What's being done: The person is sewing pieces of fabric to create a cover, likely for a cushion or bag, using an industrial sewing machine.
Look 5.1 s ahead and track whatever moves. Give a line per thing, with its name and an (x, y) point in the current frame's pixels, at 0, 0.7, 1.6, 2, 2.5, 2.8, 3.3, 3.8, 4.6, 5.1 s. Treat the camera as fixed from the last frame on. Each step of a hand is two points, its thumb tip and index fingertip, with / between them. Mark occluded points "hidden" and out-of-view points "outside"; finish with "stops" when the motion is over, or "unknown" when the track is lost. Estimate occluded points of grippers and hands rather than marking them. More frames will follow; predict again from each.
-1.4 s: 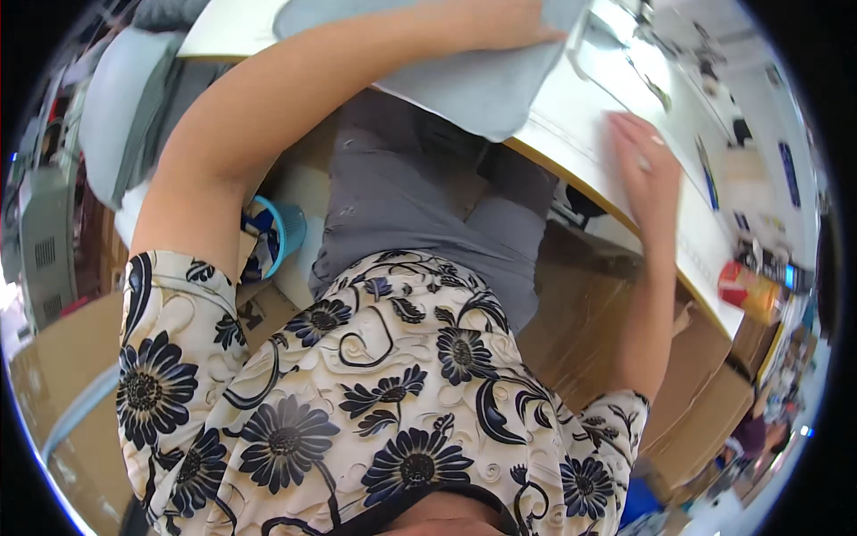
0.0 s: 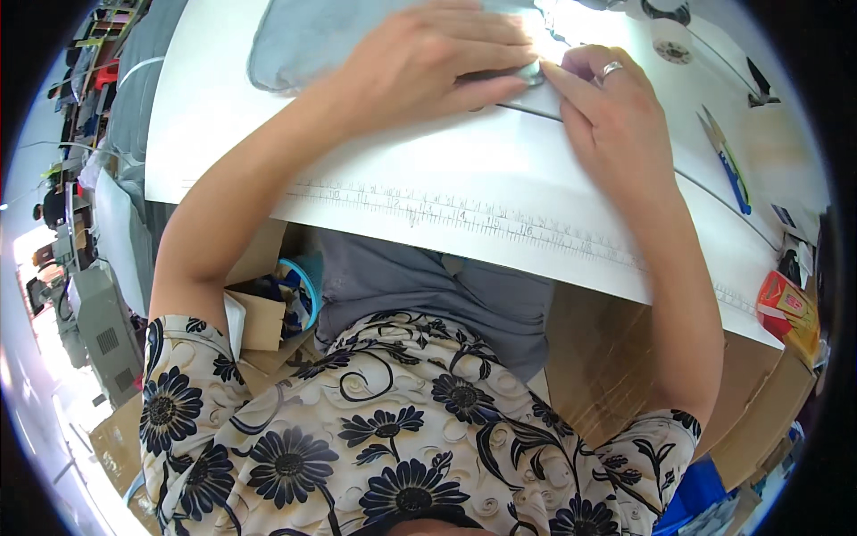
light gray fabric cushion cover: (368, 20) (312, 48) (322, 13) (337, 87) (330, 104) (366, 118) (365, 155) (366, 85) (362, 64) (362, 63)
left hand: (515, 71)/(517, 42) (516, 33)/(518, 19) (471, 32)/(478, 15) (446, 148)/(473, 126) (514, 106)/(495, 94) (431, 89)/(441, 55) (453, 56)/(437, 37) (492, 127)/(520, 76) (479, 116)/(517, 95) (487, 104)/(513, 93)
right hand: (566, 93)/(550, 70) (574, 72)/(549, 44) (564, 78)/(547, 54) (550, 124)/(524, 99) (551, 145)/(535, 123) (575, 128)/(560, 108) (552, 134)/(537, 115) (536, 187)/(521, 161) (527, 191)/(518, 165) (520, 193)/(516, 177)

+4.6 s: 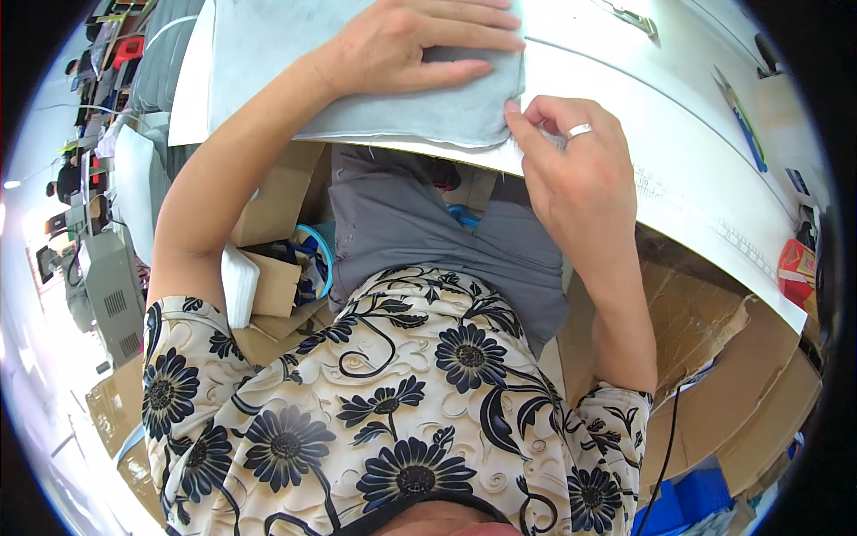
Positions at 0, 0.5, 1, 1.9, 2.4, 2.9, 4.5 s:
light gray fabric cushion cover: (355, 27) (355, 26) (359, 29) (354, 42) (316, 94) (323, 85) (363, 38)
blue and green thread snips: (741, 121) (741, 121) (741, 121) (741, 137) (481, 204) (478, 195) (588, 205)
left hand: (476, 70)/(513, 48) (484, 58)/(510, 47) (481, 49)/(503, 36) (479, 74)/(494, 44) (437, 116)/(459, 70) (438, 105)/(458, 61) (400, 80)/(411, 62)
right hand: (530, 144)/(518, 117) (522, 146)/(516, 129) (719, 127)/(726, 102) (721, 143)/(714, 129) (522, 164)/(453, 200) (519, 161)/(451, 184) (582, 194)/(548, 187)

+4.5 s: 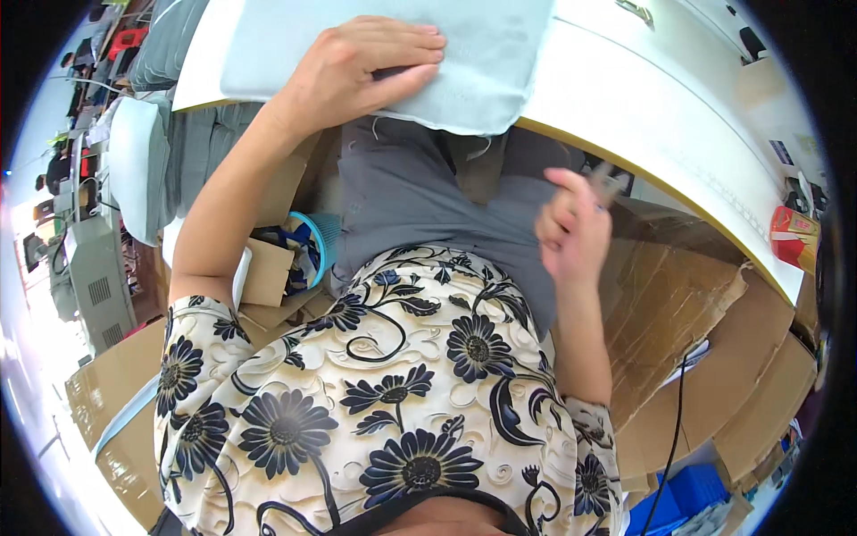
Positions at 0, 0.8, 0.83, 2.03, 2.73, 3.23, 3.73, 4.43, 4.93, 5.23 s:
light gray fabric cushion cover: (388, 20) (394, 29) (395, 29) (425, 37) (436, 38) (438, 41) (443, 36) outside outside (385, 11)
blue and green thread snips: (597, 196) (526, 146) (529, 150) (523, 139) (522, 145) (512, 146) (514, 144) (725, 123) (727, 114) (727, 114)
left hand: (421, 65)/(434, 48) (475, 106)/(466, 85) (475, 109)/(467, 87) (460, 122)/(453, 112) (470, 129)/(468, 120) (456, 125)/(457, 117) (464, 126)/(461, 116) (447, 97)/(469, 70) (526, 36)/(530, 12) (502, 39)/(516, 17)
right hand: (589, 186)/(556, 178) (482, 133)/(469, 128) (487, 137)/(472, 128) (486, 121)/(477, 128) (494, 134)/(480, 129) (483, 134)/(478, 137) (484, 135)/(484, 133) (711, 118)/(725, 113) (593, 50)/(581, 34) (555, 42)/(550, 30)

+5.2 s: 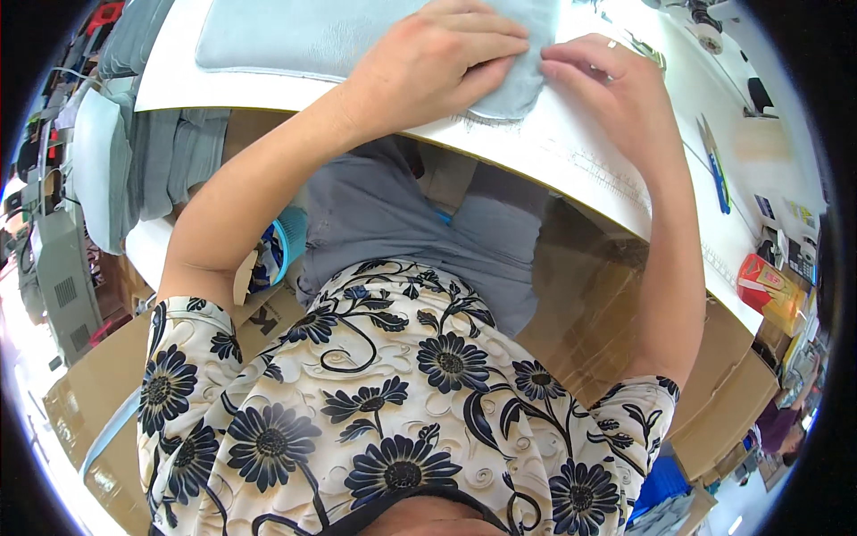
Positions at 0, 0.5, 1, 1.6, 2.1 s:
light gray fabric cushion cover: (382, 16) (375, 31) (363, 36) (374, 47) (387, 31)
left hand: (502, 62)/(520, 41) (506, 93)/(523, 73) (506, 109)/(525, 85) (513, 103)/(528, 86) (501, 122)/(521, 105)
right hand: (554, 70)/(550, 55) (556, 71)/(559, 60) (554, 84)/(559, 72) (553, 74)/(568, 70) (542, 79)/(559, 66)

